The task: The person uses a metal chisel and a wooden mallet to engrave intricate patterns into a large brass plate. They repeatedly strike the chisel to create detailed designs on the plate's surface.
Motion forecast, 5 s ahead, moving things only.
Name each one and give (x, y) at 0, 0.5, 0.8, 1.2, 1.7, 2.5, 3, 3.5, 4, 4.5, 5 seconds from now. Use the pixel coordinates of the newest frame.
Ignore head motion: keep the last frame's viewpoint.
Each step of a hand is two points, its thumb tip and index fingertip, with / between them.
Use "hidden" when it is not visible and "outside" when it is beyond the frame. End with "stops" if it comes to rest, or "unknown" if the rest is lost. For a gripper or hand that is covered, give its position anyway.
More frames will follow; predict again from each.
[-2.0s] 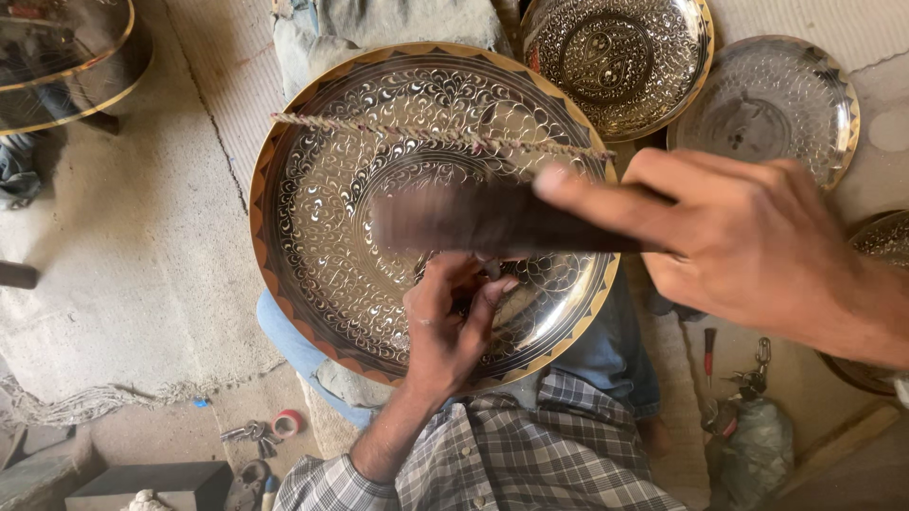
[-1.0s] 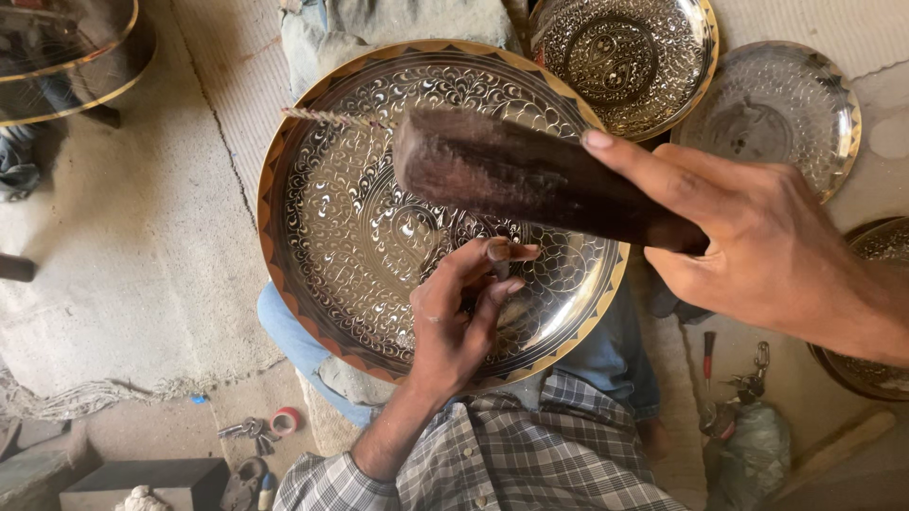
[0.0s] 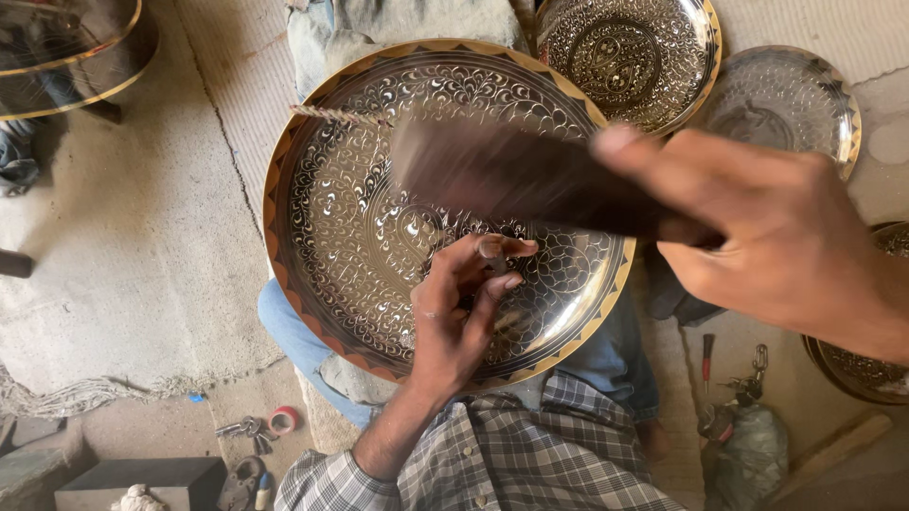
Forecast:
dark wooden mallet: (568, 185) (591, 217) (594, 223) (577, 206) (600, 239) (577, 229) (582, 231) (599, 238) (592, 238) (530, 245) (562, 240)
small metal chisel: (491, 257) (474, 265) (499, 273) (502, 266) (504, 278) (503, 275) (498, 272) hidden hidden hidden hidden
left hand: (509, 277)/(496, 243) (490, 285)/(464, 250) (509, 287)/(500, 261) (509, 289)/(502, 260) (513, 289)/(507, 263) (514, 289)/(509, 254) (509, 284)/(507, 255) (500, 293)/(495, 270) (484, 301)/(451, 270) (483, 306)/(474, 286) (482, 310)/(455, 285)
right hand: (667, 228)/(589, 167) (672, 223)/(581, 190) (678, 221)/(588, 190) (646, 242)/(590, 170) (665, 249)/(590, 189) (659, 242)/(581, 200) (648, 242)/(582, 183) (674, 241)/(584, 196) (664, 218)/(559, 209) (629, 221)/(532, 203) (634, 230)/(513, 206)

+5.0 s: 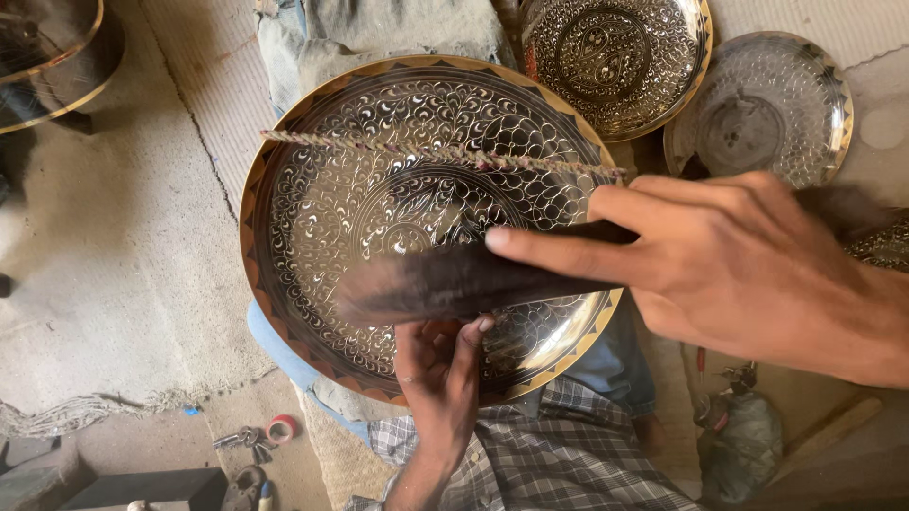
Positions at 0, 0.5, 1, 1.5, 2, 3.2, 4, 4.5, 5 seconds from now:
dark wooden mallet: (554, 267) (520, 246) (573, 260) (519, 249) (517, 214) (734, 342) outside (644, 375) (727, 371)
small metal chisel: hidden (464, 311) (469, 319) (464, 312) (454, 312) (524, 302) (553, 342) (549, 343) (561, 334)
left hand: (474, 327)/(446, 303) (478, 327)/(450, 300) (478, 326)/(453, 295) (479, 330)/(457, 305) (473, 328)/(448, 303) (520, 315)/(539, 273) (527, 337)/(578, 339) (515, 325)/(579, 344) (529, 330)/(574, 325)
right hand: (627, 251)/(501, 237) (638, 246)/(514, 229) (642, 257)/(516, 223) (639, 255)/(525, 206) (620, 239)/(541, 182) (619, 368)/(663, 325) (687, 454)/(759, 445) (647, 402)/(691, 394) (659, 387)/(719, 365)

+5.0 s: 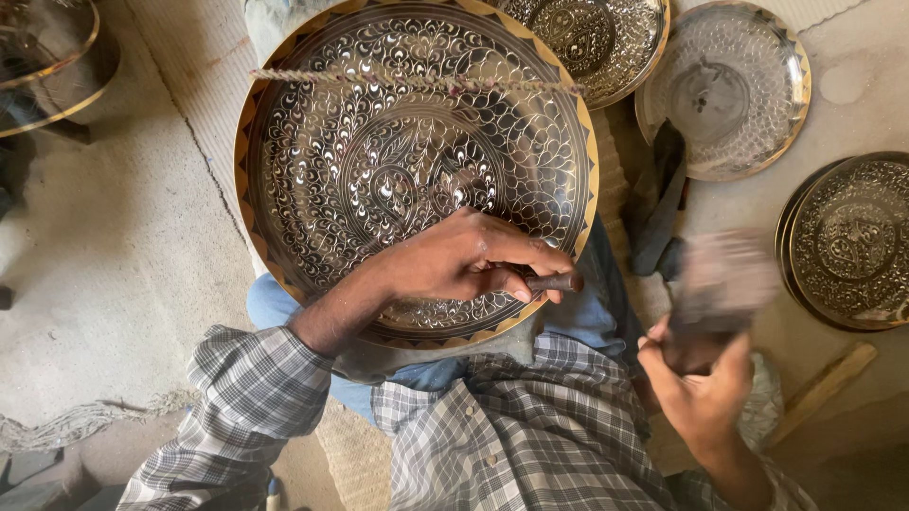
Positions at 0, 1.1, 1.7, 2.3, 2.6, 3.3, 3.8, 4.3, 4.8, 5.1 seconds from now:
dark wooden mallet: (710, 309) (636, 299) (652, 300) (780, 284) (697, 266) (696, 227) (630, 241) (696, 205) (688, 217) (628, 249)
small metal chisel: (548, 282) (536, 289) (549, 293) (540, 271) (544, 278) (540, 260) (541, 261) (543, 265) (543, 268) (537, 262)
left hand: (518, 283)/(560, 271) (513, 282)/(563, 280) (519, 294)/(565, 282) (526, 286)/(555, 255) (520, 284)/(558, 259) (522, 275)/(553, 233) (524, 274)/(551, 241) (523, 281)/(554, 236) (531, 285)/(557, 239) (524, 275)/(550, 246)
right hand: (648, 335)/(701, 303) (658, 321)/(681, 281) (653, 325)/(680, 282) (686, 313)/(790, 269) (663, 315)/(698, 254) (663, 293)/(685, 232) (664, 283)/(684, 206) (660, 276)/(686, 206) (662, 275)/(674, 228) (657, 290)/(666, 222)

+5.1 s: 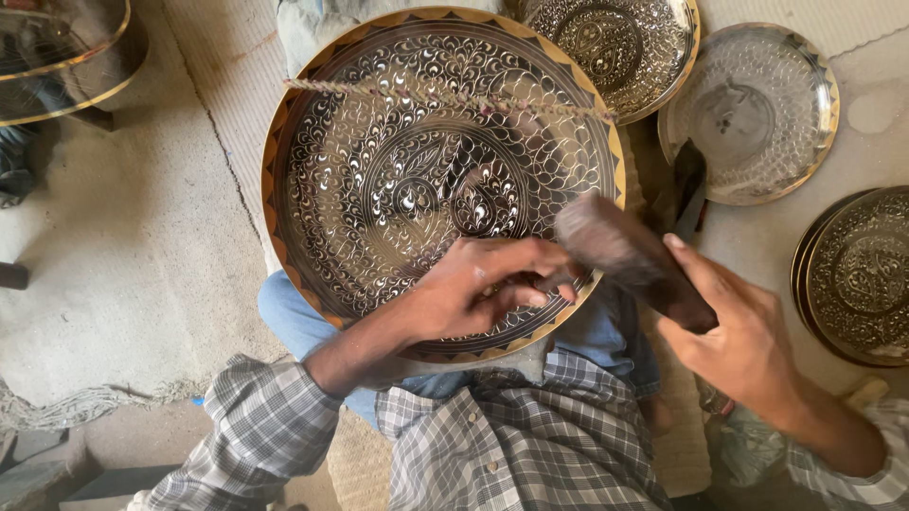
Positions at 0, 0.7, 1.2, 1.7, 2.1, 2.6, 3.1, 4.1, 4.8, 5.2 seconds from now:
dark wooden mallet: (646, 270) (693, 221) (580, 227) (560, 192) (601, 223) (559, 206) (563, 219) (556, 144) (552, 202) (540, 212)
small metal chisel: (555, 278) (459, 272) (472, 279) (478, 276) (479, 288) (479, 274) stops
left hand: (541, 290)/(570, 264) (486, 292)/(448, 252) (496, 295)/(457, 256) (500, 291)/(470, 255) (500, 298)/(477, 267) (500, 295)/(475, 253) (502, 295)/(482, 252) (491, 292)/(470, 258) stops
right hand: (672, 312)/(686, 246) (635, 319)/(672, 275) (637, 267)/(594, 173) (638, 216)/(544, 153) (645, 239)/(541, 187) (641, 234)/(546, 159) (660, 230)/(548, 188) (633, 220)/(538, 158) (658, 240)/(575, 154) (628, 245)/(541, 183)

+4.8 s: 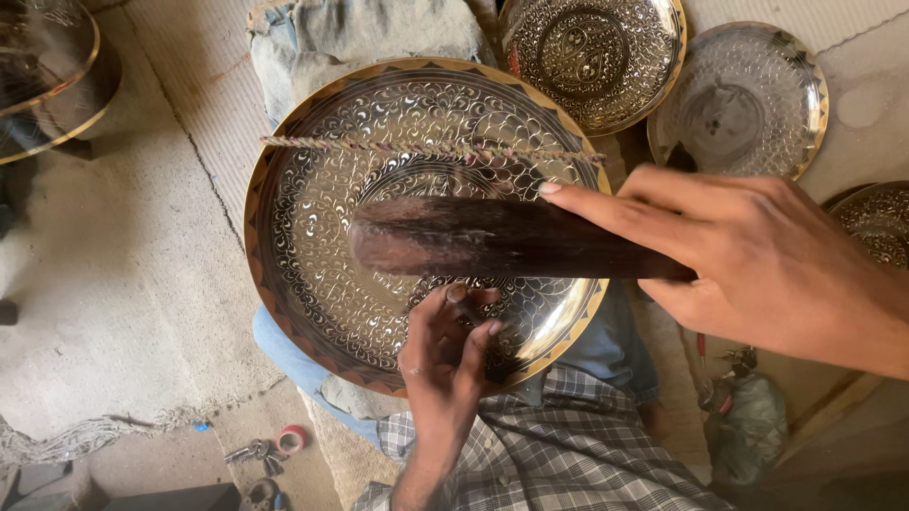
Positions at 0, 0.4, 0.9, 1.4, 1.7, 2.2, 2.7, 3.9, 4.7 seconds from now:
dark wooden mallet: (540, 238) (528, 252) (591, 256) (539, 235) (581, 256) (545, 251) (573, 251) (601, 256) (598, 260)
right hand: (650, 271)/(561, 195) (620, 277)/(528, 228) (623, 271)/(532, 218) (621, 265)/(529, 201) (627, 258)/(525, 221) (622, 264)/(521, 212) (634, 257)/(523, 220) (640, 279)/(536, 212) (649, 276)/(539, 217)

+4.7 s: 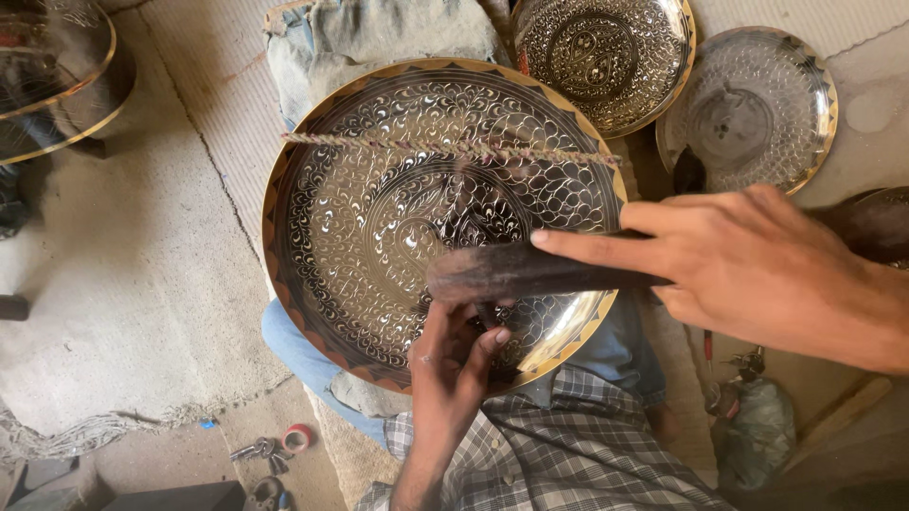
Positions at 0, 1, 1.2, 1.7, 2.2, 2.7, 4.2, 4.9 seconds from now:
dark wooden mallet: (604, 263) (575, 260) (587, 194) (579, 271) (722, 332) (814, 324) (670, 292) (746, 270)
small metal chisel: (487, 315) (480, 311) (484, 307) (459, 307) (510, 275) (556, 292) (562, 301) (566, 304)
left hand: (501, 330)/(482, 289) (496, 332)/(472, 294) (498, 331)/(489, 285) (478, 323)/(454, 283) (515, 296)/(527, 246) (545, 315)/(577, 276) (531, 298)/(580, 295) (535, 299)/(584, 286)
right hand: (655, 279)/(546, 219) (650, 287)/(547, 218) (641, 264)/(607, 150) (637, 300)/(576, 224) (604, 337)/(637, 303) (689, 360)/(760, 316) (701, 331)/(721, 268) (713, 320)/(729, 263)

